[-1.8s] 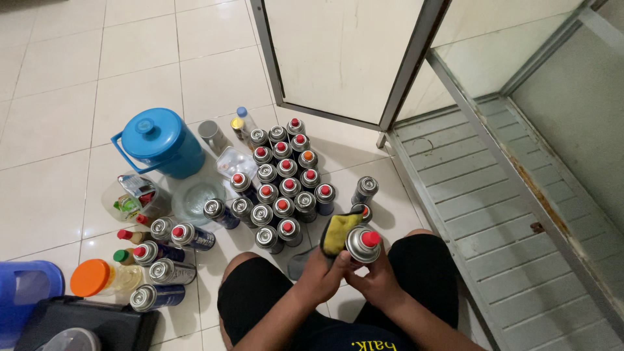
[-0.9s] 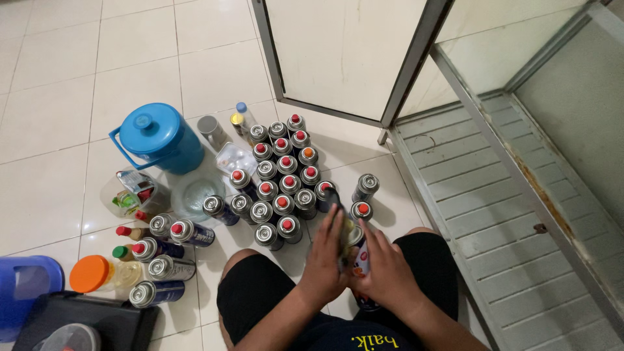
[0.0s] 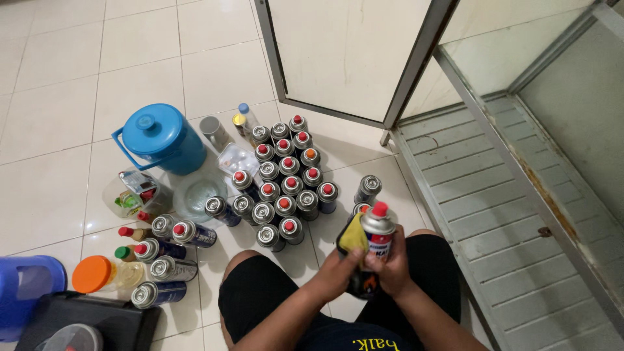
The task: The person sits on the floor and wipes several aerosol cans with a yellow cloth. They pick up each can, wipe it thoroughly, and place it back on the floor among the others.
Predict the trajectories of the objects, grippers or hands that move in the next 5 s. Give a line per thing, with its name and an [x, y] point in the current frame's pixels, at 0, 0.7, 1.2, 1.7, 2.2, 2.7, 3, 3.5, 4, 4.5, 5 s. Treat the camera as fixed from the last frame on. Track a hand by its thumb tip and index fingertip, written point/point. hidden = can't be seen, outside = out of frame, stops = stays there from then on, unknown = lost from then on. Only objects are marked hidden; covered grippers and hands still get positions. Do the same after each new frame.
yellow and gray cloth: [353, 239] [365, 258] [352, 281] [333, 253] [353, 254] [340, 271] [341, 263] [355, 263] [345, 248] [351, 254] [343, 248]
white-labeled aerosol can with red cap: [374, 244] [384, 238] [389, 246] [376, 251] [377, 260] [354, 292] [357, 284] [379, 254] [361, 251] [368, 256] [377, 257]
left hand: [361, 247]/[372, 239] [378, 281]/[366, 237] [355, 269]/[356, 241] [347, 255]/[338, 235] [365, 288]/[361, 248] [350, 257]/[366, 266] [346, 290]/[367, 255] [379, 290]/[364, 245] [373, 275]/[345, 232] [369, 281]/[360, 233] [343, 260]/[341, 233]
right hand: [369, 256]/[379, 227] [402, 238]/[390, 215] [395, 264]/[413, 219] [372, 274]/[397, 228] [368, 284]/[380, 237] [356, 322]/[350, 269] [362, 312]/[351, 260] [358, 265]/[391, 236] [353, 270]/[371, 234] [365, 275]/[369, 230] [388, 278]/[394, 234]

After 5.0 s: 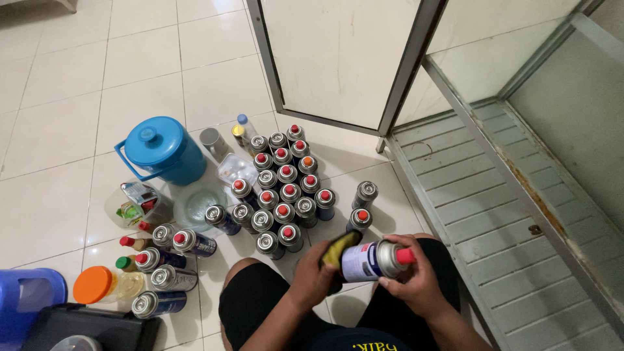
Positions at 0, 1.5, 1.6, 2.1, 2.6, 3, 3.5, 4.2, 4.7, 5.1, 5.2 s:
yellow and gray cloth: [337, 253] [331, 260] [333, 261] [333, 247] [321, 251] [316, 267] [342, 282] [327, 255] [312, 245] [326, 240] [325, 240]
white-labeled aerosol can with red cap: [371, 261] [358, 278] [357, 282] [363, 279] [369, 254] [372, 262] [362, 286] [354, 277] [369, 262] [366, 262] [364, 268]
left hand: [338, 265]/[335, 239] [333, 260]/[335, 265] [337, 259]/[341, 264] [350, 265]/[365, 257] [364, 284]/[366, 248] [363, 286]/[363, 247] [354, 317]/[354, 273] [371, 298]/[373, 258] [364, 282]/[351, 244] [334, 247]/[322, 232] [332, 243]/[322, 233]
right hand: [382, 282]/[387, 239] [370, 303]/[368, 255] [366, 306]/[365, 256] [350, 293]/[365, 256] [377, 266]/[385, 245] [370, 263]/[381, 263] [372, 302]/[359, 265] [362, 289]/[369, 263] [378, 273]/[387, 253] [375, 284]/[390, 253] [371, 292]/[386, 258]

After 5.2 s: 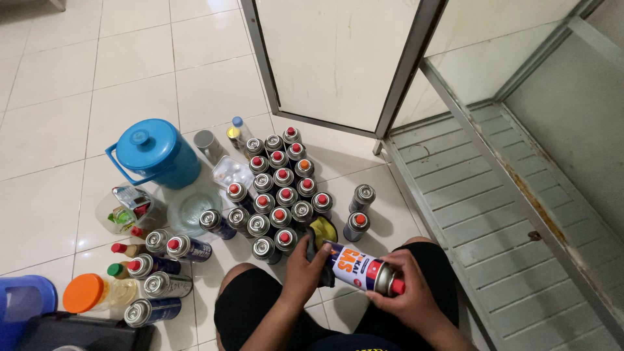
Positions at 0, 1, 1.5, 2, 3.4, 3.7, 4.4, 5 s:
yellow and gray cloth: [322, 242] [304, 243] [339, 249] [317, 271] [271, 280] [261, 286] [251, 272] [281, 259]
white-labeled aerosol can with red cap: [361, 270] [364, 268] [390, 263] [406, 209] hidden [381, 201] stops
bright blue aerosol can with red cap: [287, 241] [287, 241] [287, 241] [287, 241] [287, 241] [287, 241] [283, 242] [324, 268]
left hand: [328, 245]/[318, 235] [328, 262]/[324, 245] [352, 292]/[363, 274] [282, 253]/[305, 244] [230, 272]/[251, 256] [221, 278]/[243, 263] [223, 267]/[241, 252] [305, 286]/[310, 254]
right hand: [369, 295]/[383, 260] [374, 286]/[388, 260] [392, 264]/[397, 251] [410, 220]/[433, 200] [361, 201]/[369, 183] [286, 246]/[285, 220] [283, 250]/[283, 231] [331, 284]/[329, 253]

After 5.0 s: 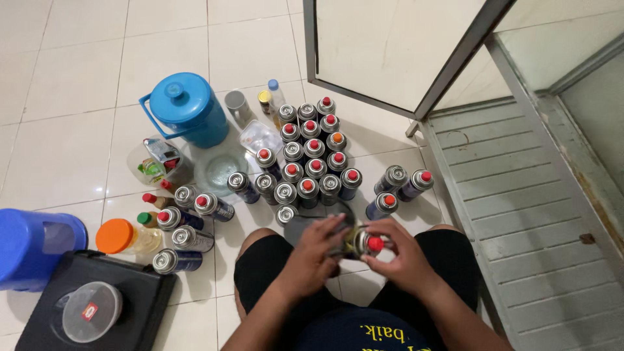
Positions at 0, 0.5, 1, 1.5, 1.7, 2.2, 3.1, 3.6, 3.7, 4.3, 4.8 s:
yellow and gray cloth: [317, 229] [346, 241] [334, 280] [345, 261] [326, 236] [334, 246] [334, 245] [353, 254] [349, 245] [326, 226] [318, 231]
bright blue aerosol can with red cap: [363, 244] [384, 253] [345, 298] [363, 271] [367, 250] [341, 257] [368, 254] [376, 253] [377, 253] [369, 257] [360, 260]
left hand: [339, 258]/[348, 228] [374, 278]/[392, 245] [353, 263]/[360, 281] [342, 303]/[351, 257] [349, 273]/[353, 227] [358, 266]/[369, 234] [347, 262]/[358, 233] [354, 276]/[359, 230] [360, 274]/[352, 224] [322, 223]/[330, 226] [324, 218]/[320, 222]
right hand: [365, 260]/[366, 230] [386, 261]/[392, 235] [378, 321]/[373, 286] [383, 292]/[380, 259] [387, 265]/[392, 238] [372, 251]/[373, 247] [397, 239]/[384, 253] [384, 271]/[389, 236] [388, 270]/[396, 235] [375, 292]/[395, 255] [369, 299]/[379, 271]

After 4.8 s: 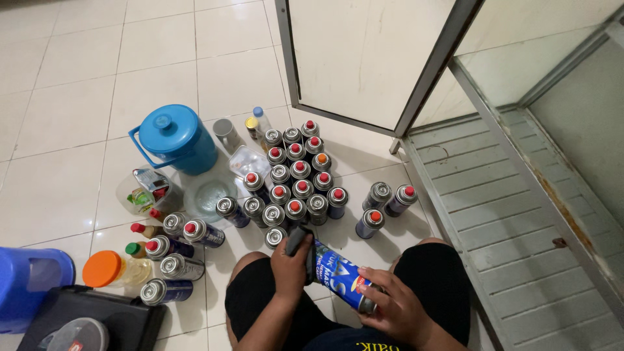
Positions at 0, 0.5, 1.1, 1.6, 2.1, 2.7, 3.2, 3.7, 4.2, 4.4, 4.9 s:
yellow and gray cloth: [303, 251] [306, 252] [314, 243] [340, 263] [340, 304] [312, 314] [321, 290] [327, 282] [314, 280] stops
bright blue aerosol can with red cap: [343, 277] [345, 280] [364, 257] [376, 269] [366, 308] [354, 312] [373, 283] [414, 243] [401, 220] [395, 220] [391, 219]
left hand: [308, 238]/[305, 241] [308, 241]/[314, 238] [320, 257]/[316, 238] [353, 298]/[346, 258] [357, 305]/[359, 290] [325, 325]/[338, 315] [334, 268]/[341, 271] [319, 250]/[329, 263] [302, 250]/[315, 255] [300, 249]/[312, 255] [297, 252]/[310, 255]
right hand: [355, 316]/[362, 286] [361, 319]/[357, 288] [379, 278]/[390, 247] [387, 270]/[388, 256] [362, 333]/[354, 292] [376, 341]/[361, 298] [397, 314]/[386, 273] [424, 268]/[430, 231] [401, 232]/[408, 205] [394, 231]/[401, 206] [387, 229]/[395, 205]

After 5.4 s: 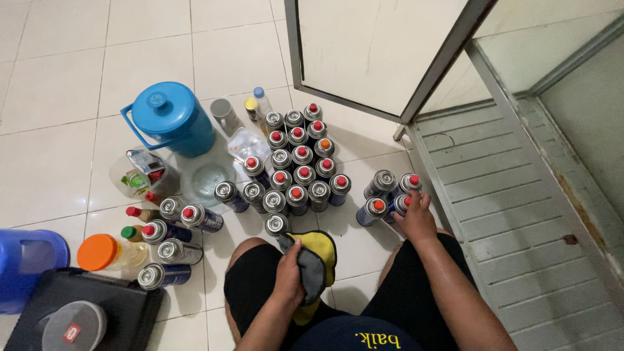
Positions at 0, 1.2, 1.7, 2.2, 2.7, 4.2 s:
yellow and gray cloth: [314, 268] [301, 266] [289, 243] [335, 251] [342, 274] [347, 268]
dark blue aerosol can with red cap: [339, 189] [337, 190] [341, 230] [365, 250] [354, 275] [342, 244]
left hand: [297, 242]/[312, 245] [282, 241]/[296, 242] [275, 236]/[288, 232] [336, 268]/[341, 239] [350, 297]/[344, 237] [340, 264]/[347, 241]
right hand: [393, 216]/[412, 192] [339, 198]/[338, 176] [343, 240]/[340, 210] [361, 267]/[357, 233] [356, 291]/[345, 254] [366, 246]/[356, 217]

